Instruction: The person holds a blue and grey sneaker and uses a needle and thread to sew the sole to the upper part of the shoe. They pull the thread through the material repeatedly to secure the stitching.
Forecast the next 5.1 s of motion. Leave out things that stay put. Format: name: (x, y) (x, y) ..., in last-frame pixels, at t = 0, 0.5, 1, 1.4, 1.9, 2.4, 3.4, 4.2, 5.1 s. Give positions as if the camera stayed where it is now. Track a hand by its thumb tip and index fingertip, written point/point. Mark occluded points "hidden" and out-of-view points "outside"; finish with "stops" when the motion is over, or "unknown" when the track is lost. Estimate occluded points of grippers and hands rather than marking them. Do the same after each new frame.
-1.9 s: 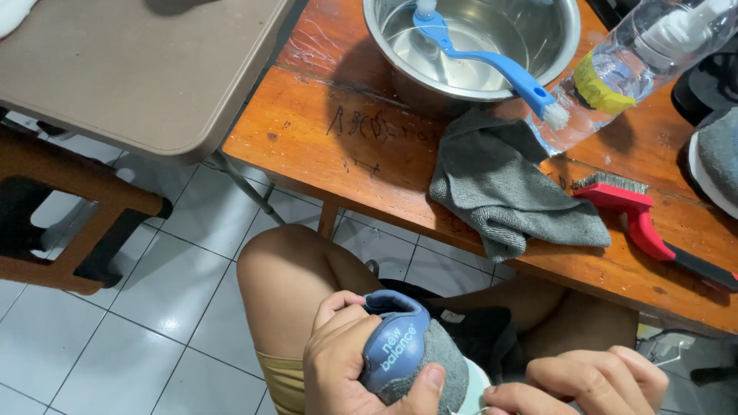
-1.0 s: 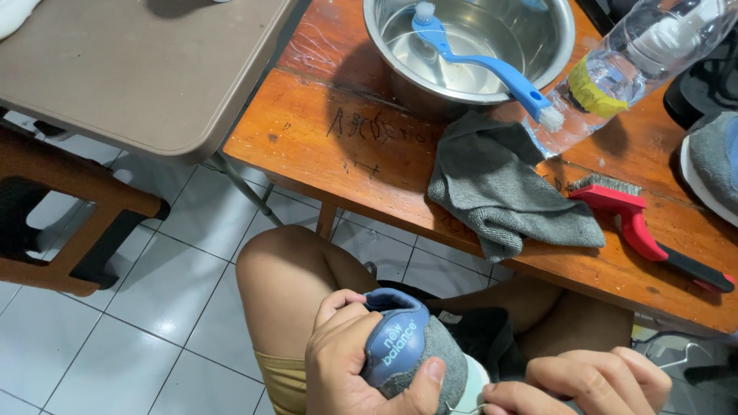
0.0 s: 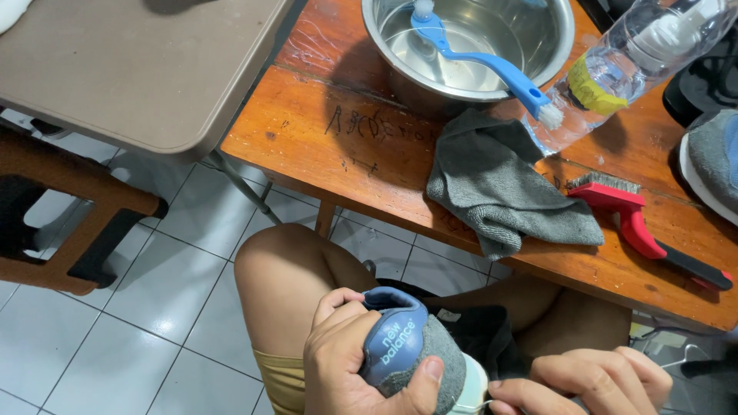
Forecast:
blue and grey New Balance sneaker: (412, 355) (412, 356) (411, 357) (412, 358) (412, 356) (412, 362) (430, 359) (425, 360) (418, 355)
double-ended metal hook needle tool: (574, 384) (575, 383) (570, 379) (569, 380) (580, 372) (578, 391) (578, 401) (580, 401) (576, 397)
left hand: (434, 363)/(383, 369) (433, 364)/(380, 371) (432, 363)/(385, 369) (436, 364)/(386, 370) (435, 363)/(385, 369) (461, 395)/(415, 345) (462, 383)/(402, 376) (451, 376)/(387, 380) (439, 366)/(376, 372)
right hand: (497, 385)/(494, 385) (498, 386)/(495, 385) (490, 382)/(490, 385) (493, 381)/(491, 381) (509, 375)/(512, 374) (545, 408)/(516, 383) (480, 403)/outside (490, 397)/outside (489, 394)/outside

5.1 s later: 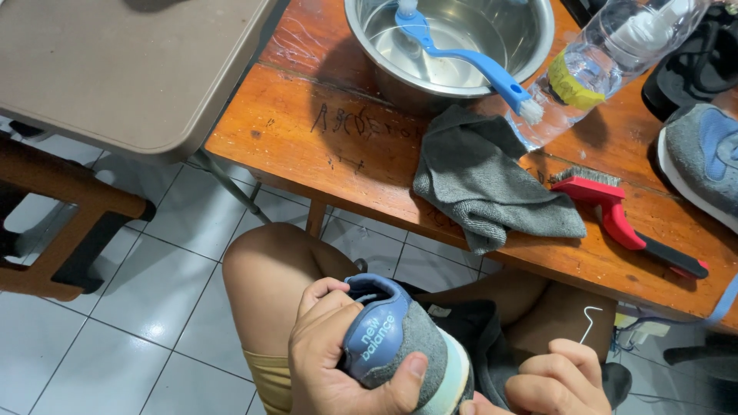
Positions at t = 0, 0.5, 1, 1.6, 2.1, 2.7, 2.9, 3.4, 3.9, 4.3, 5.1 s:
blue and grey New Balance sneaker: (399, 346) (395, 342) (387, 325) (403, 307) (404, 315) (391, 308) stops
double-ended metal hook needle tool: (553, 383) (544, 378) (480, 354) (478, 336) (504, 344) (484, 324) (482, 322) (492, 324) stops
left hand: (419, 356)/(358, 364) (416, 348)/(378, 343) (402, 330)/(369, 335) (457, 346)/(368, 237) (434, 375)/(400, 265) (408, 361)/(396, 264) (405, 363)/(395, 267) (403, 357)/(394, 268) (405, 358)/(397, 269) (405, 366)/(397, 268) (406, 359)/(398, 269)
right hand: (471, 384)/(467, 407) (454, 386)/(465, 384) (439, 369)/(451, 297) (445, 347)/(435, 301) (508, 351)/(469, 330) (452, 336)/(448, 338) (444, 334)/(443, 335) (455, 335)/(453, 333) (455, 332)/(452, 334) (450, 336)/(451, 339) (448, 337)/(452, 339)

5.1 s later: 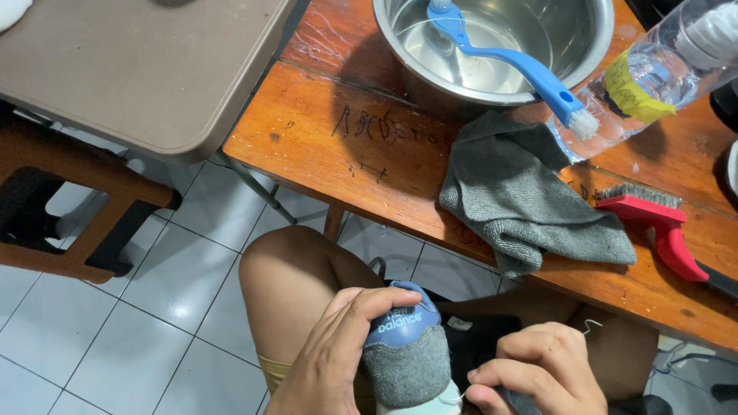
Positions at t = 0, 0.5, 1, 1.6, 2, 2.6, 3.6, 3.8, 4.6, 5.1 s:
double-ended metal hook needle tool: (521, 363) (534, 371) (528, 366) (528, 367) (540, 374) (529, 367) (538, 373) (535, 371) (537, 374) (532, 370)
right hand: (469, 375)/(474, 375) (476, 382)/(481, 377) (471, 373)/(477, 375) (469, 378)/(476, 373) (483, 384)/(483, 384) (468, 378)/(476, 370) stops

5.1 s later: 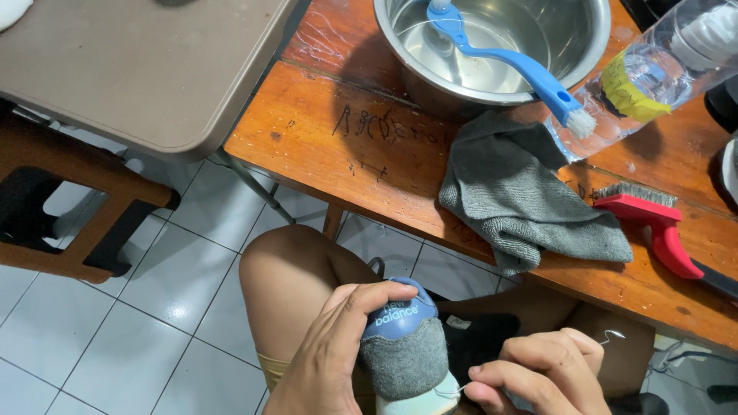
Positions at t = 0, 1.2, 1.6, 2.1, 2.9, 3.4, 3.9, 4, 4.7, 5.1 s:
double-ended metal hook needle tool: (530, 365) (529, 366) (546, 371) (556, 387) (538, 369) (532, 364) (554, 382) (554, 384) (534, 365) (531, 363)
right hand: (472, 371)/(474, 369) (466, 369)/(470, 372) (462, 371)/(476, 368) (464, 390)/(478, 381) (464, 368)/(476, 371) (459, 376)/(471, 371) (473, 386)/(479, 392) (474, 387)/(479, 390) (468, 373)/(476, 368) (462, 371)/(472, 368)

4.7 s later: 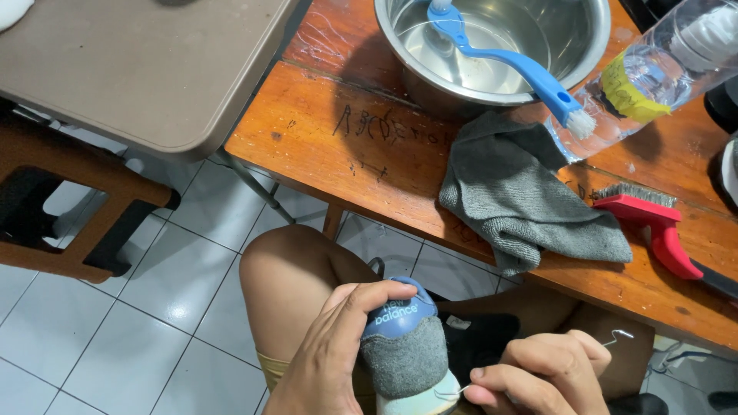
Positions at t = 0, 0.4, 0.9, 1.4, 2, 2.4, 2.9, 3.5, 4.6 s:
blue and grey New Balance sneaker: (405, 346) (403, 347) (405, 343) (405, 344) (405, 344) (404, 345) (403, 345) (406, 345) (420, 350)
double-ended metal hook needle tool: (534, 365) (531, 363) (557, 391) (547, 377) (550, 375) (552, 370) (553, 372) (549, 368) (584, 383)
left hand: outside/(415, 290) (437, 409)/(414, 291) outside/(410, 286) outside/(411, 287) outside/(413, 286) outside/(409, 287) (435, 414)/(411, 286) outside/(411, 287) outside/(423, 287)
right hand: (468, 373)/(476, 368) (462, 371)/(472, 368) (467, 389)/(488, 384) (468, 376)/(478, 378) (473, 369)/(486, 369) (472, 360)/(483, 359) (467, 364)/(482, 361) (469, 363)/(480, 360) (500, 364)/(509, 358)

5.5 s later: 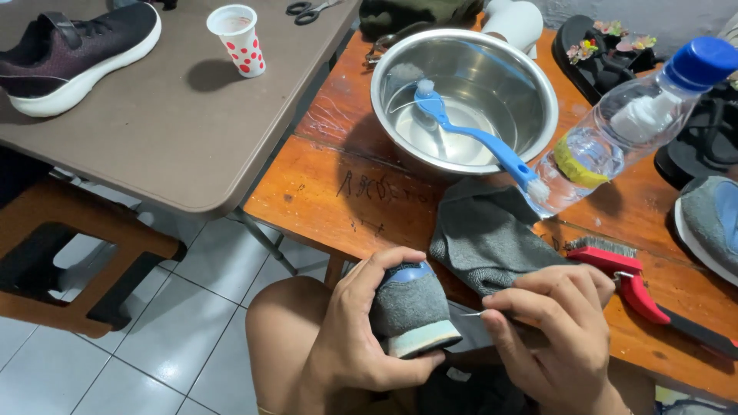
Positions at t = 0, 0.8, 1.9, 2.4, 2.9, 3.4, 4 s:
blue and grey New Balance sneaker: (411, 305) (420, 317) (362, 163) (364, 162) (357, 164) stops
double-ended metal hook needle tool: (545, 295) (527, 270) (509, 178) (507, 202) (484, 214) stops
left hand: (439, 357)/(423, 260) (460, 360)/(425, 271) (431, 216)/(365, 126) (413, 223)/(365, 174) (407, 223)/(352, 180) (392, 217)/(346, 183) (397, 221)/(351, 184)
right hand: (489, 308)/(492, 301) (502, 277)/(499, 274) (448, 194)/(450, 183) (449, 211)/(458, 207) (433, 223)/(436, 212) stops

